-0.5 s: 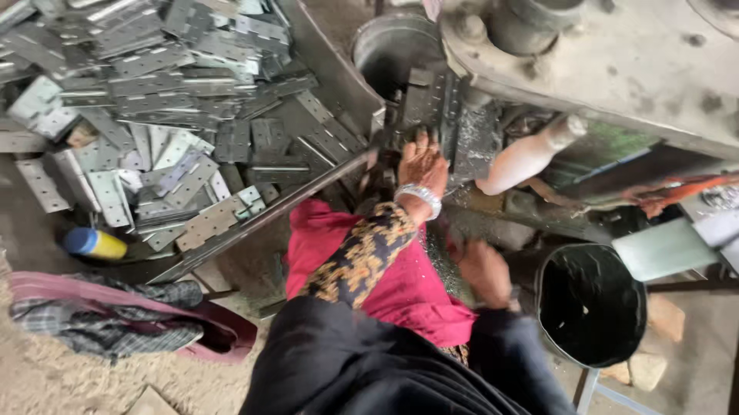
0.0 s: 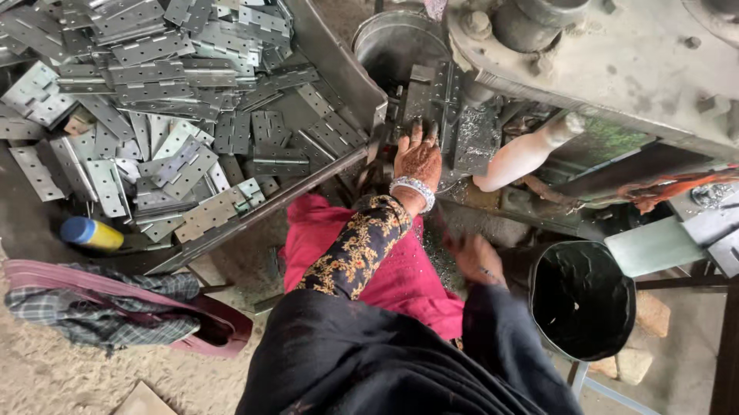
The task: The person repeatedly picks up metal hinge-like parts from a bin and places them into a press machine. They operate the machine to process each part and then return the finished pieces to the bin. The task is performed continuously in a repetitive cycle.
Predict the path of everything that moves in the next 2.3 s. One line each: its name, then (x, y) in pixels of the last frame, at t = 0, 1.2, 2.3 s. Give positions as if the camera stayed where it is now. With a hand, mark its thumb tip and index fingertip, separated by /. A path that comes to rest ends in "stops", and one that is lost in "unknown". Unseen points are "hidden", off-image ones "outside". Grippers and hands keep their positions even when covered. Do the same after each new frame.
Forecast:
steel hinge: (418, 129) (424, 107) (420, 138)
metal machine lever handle: (446, 234) (439, 243) (456, 213)
left hand: (432, 156)/(432, 146) (436, 129)/(437, 113) (437, 170)/(431, 169)
right hand: (442, 241)/(457, 246) (439, 247)/(456, 243) (442, 219)/(470, 200)

